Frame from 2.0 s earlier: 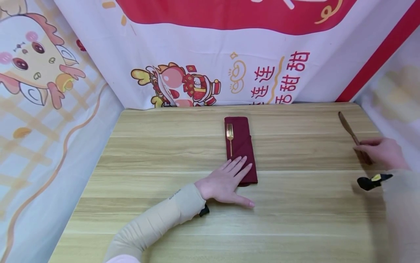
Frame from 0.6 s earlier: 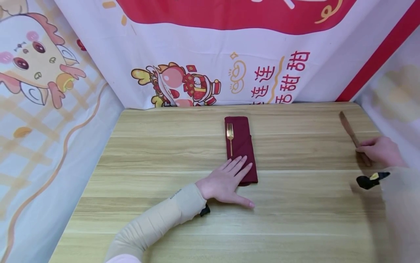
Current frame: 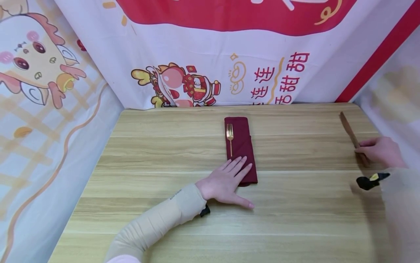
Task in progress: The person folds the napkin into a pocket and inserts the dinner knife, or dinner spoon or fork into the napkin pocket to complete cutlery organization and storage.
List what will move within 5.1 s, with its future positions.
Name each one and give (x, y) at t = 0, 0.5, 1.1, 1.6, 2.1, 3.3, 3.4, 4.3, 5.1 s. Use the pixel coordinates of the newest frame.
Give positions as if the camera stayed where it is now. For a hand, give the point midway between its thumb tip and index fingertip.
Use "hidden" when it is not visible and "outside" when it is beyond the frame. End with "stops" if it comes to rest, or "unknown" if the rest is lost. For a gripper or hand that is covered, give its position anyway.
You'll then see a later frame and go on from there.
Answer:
gold dinner knife: (354, 137) (353, 137) (349, 133) (338, 127) (318, 124) (252, 127) (248, 128) (229, 127) (218, 117)
right hand: (354, 149) (353, 147) (346, 143) (335, 139) (315, 135) (256, 141) (251, 141) (237, 144) (228, 181)

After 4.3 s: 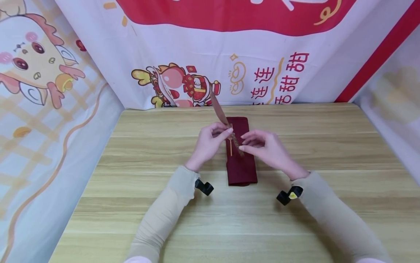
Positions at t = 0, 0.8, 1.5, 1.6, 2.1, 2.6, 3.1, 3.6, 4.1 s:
gold dinner knife: (229, 127) (219, 117) (227, 114) (228, 113) (232, 110) (235, 116) (237, 115) (235, 118) (237, 124)
left hand: (228, 130) (219, 120) (226, 117) (227, 116) (230, 112) (233, 116) (234, 112) (232, 116) (235, 123)
right hand: (238, 144) (229, 181) unknown

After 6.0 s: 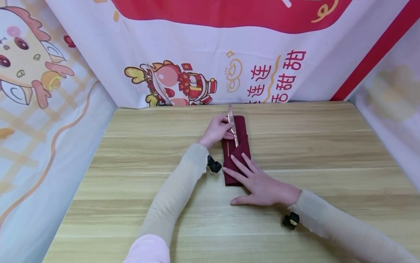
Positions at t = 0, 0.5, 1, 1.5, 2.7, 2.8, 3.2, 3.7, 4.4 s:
gold dinner knife: (234, 131) (235, 135) (236, 137) (236, 139) (236, 140) (235, 140) (236, 140) (236, 142) (237, 144)
left hand: (230, 123) (230, 127) (232, 130) (231, 132) (231, 130) (231, 131) (231, 133) (232, 133) (230, 130)

